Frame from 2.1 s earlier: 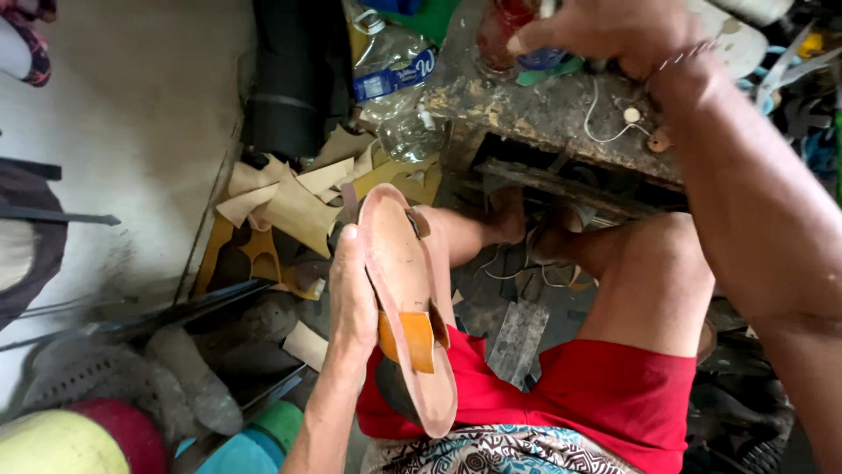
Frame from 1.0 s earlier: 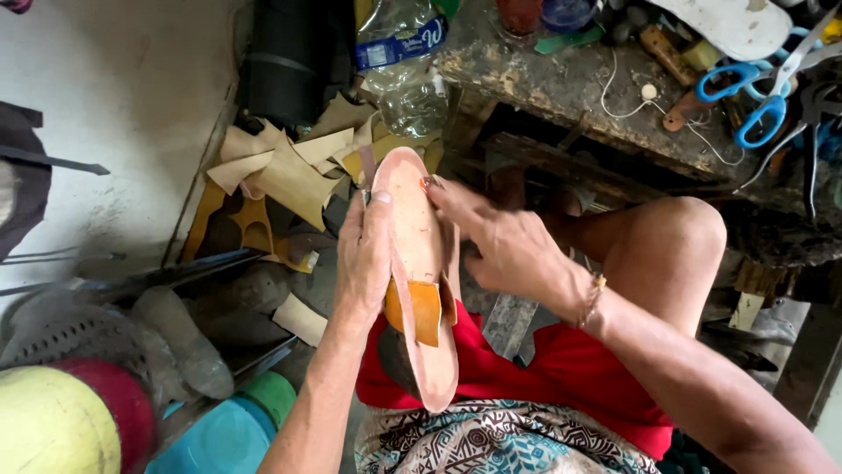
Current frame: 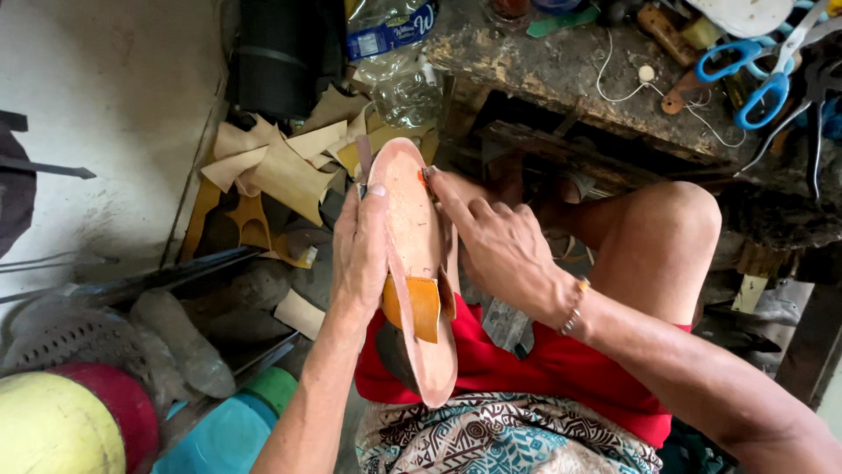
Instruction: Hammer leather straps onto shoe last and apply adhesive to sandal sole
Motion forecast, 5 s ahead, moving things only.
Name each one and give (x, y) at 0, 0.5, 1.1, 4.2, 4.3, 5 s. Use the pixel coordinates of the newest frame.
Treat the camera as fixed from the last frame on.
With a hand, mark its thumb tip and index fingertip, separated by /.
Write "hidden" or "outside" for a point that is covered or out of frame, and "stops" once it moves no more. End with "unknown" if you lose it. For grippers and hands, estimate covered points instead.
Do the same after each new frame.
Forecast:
left hand: (395, 186)/(400, 170) (395, 187)/(400, 167) (405, 184)/(412, 164) (381, 167)/(407, 179) (379, 166)/(410, 177) (386, 168)/(401, 171)
right hand: (471, 253)/(441, 178) (455, 243)/(427, 165) (472, 261)/(428, 198) unknown

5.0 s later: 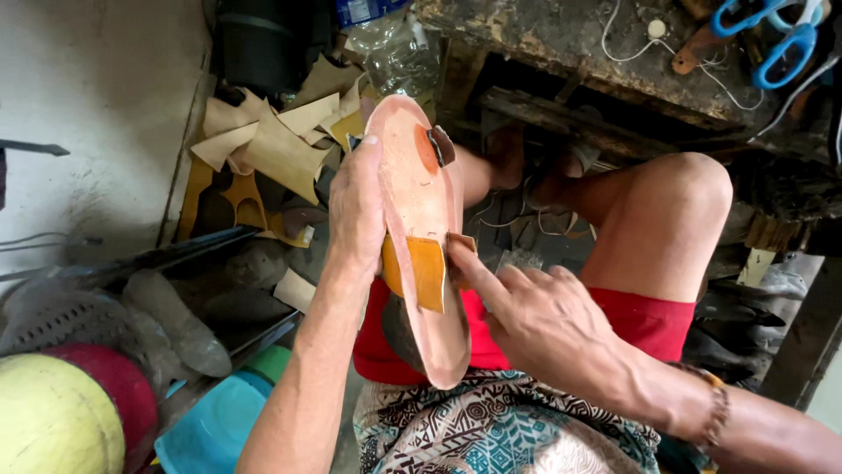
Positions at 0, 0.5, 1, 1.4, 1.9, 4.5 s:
right hand: (496, 306)/(456, 245) (494, 298)/(461, 243) (491, 286)/(450, 234) (486, 290)/(453, 252) (450, 271)/(444, 283) unknown

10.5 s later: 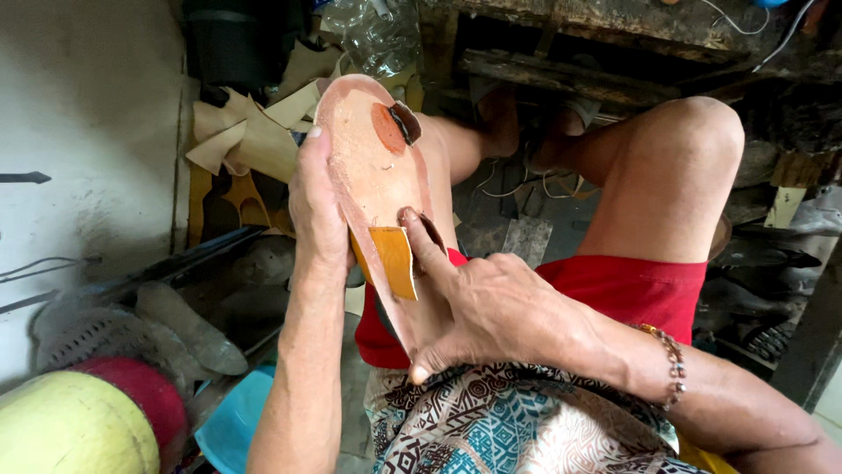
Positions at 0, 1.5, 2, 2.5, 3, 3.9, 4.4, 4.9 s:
left hand: (314, 135)/(356, 122) (318, 133)/(358, 116) (320, 135)/(359, 119) (313, 136)/(353, 115) (336, 113)/(363, 107) (311, 121)/(367, 113) (315, 124)/(367, 115) (291, 125)/(350, 115)
right hand: (404, 387)/(408, 212) (420, 389)/(420, 217) (444, 360)/(439, 210) (495, 292)/(449, 243) (465, 275)/(438, 264) outside outside outside

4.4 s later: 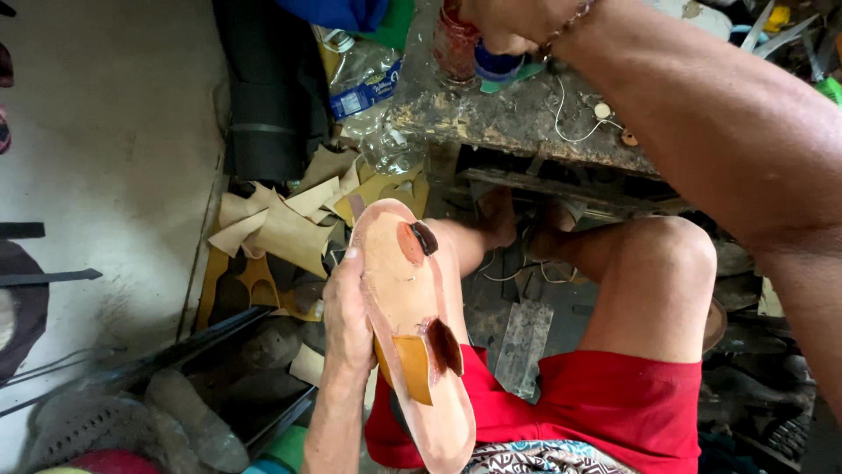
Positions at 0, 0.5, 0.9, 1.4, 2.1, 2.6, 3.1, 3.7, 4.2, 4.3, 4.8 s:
tan leather sandal with straps on a shoe last: (413, 330) (407, 341) (321, 243) (334, 271) (331, 306) (324, 337) (336, 342) (322, 346) stops
left hand: (351, 253)/(393, 240) (337, 262)/(381, 246) (213, 265)/(268, 173) (248, 314)/(250, 237) (246, 375)/(232, 270) (241, 426)/(234, 301) (264, 431)/(243, 306) (240, 429)/(219, 312) (242, 426)/(215, 307) (245, 423)/(217, 307) (240, 424)/(221, 302)
right hand: (544, 71)/(556, 19) (517, 47)/(467, 16) (608, 124)/(620, 116) (482, 455)/(440, 337) outside/(403, 374) outside/(423, 375) outside/(405, 384) (428, 466)/(432, 371) outside/(422, 387) outside/(417, 388) (464, 471)/(454, 377)

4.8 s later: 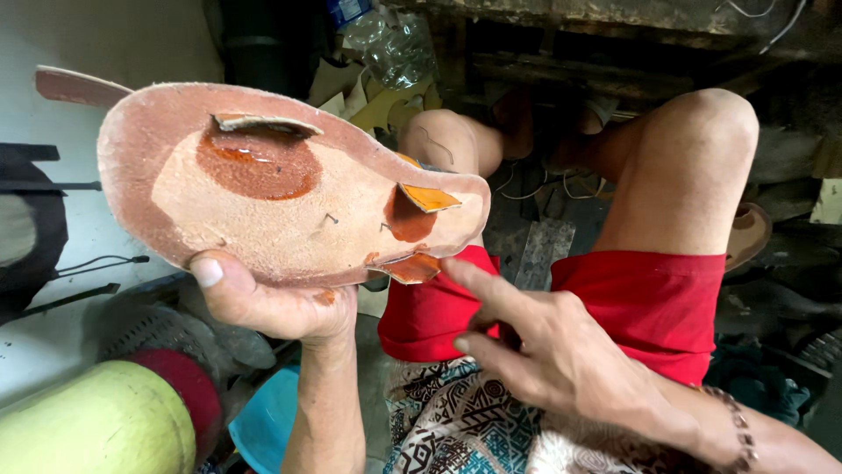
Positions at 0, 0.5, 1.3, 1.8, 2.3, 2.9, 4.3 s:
tan leather sandal with straps on a shoe last: (295, 194) (308, 194) (366, 167) (419, 188) (405, 185) (407, 179) (417, 183)
left hand: (206, 261)/(182, 151) (217, 264)/(194, 158) (250, 60)/(316, 43) (348, 61)/(411, 71) (341, 52)/(401, 57) (344, 57)/(393, 73) (352, 63)/(396, 84)
right hand: (464, 345)/(453, 256) (403, 381)/(398, 258) outside outside outside (405, 307)/(410, 175) (436, 348)/(419, 229)

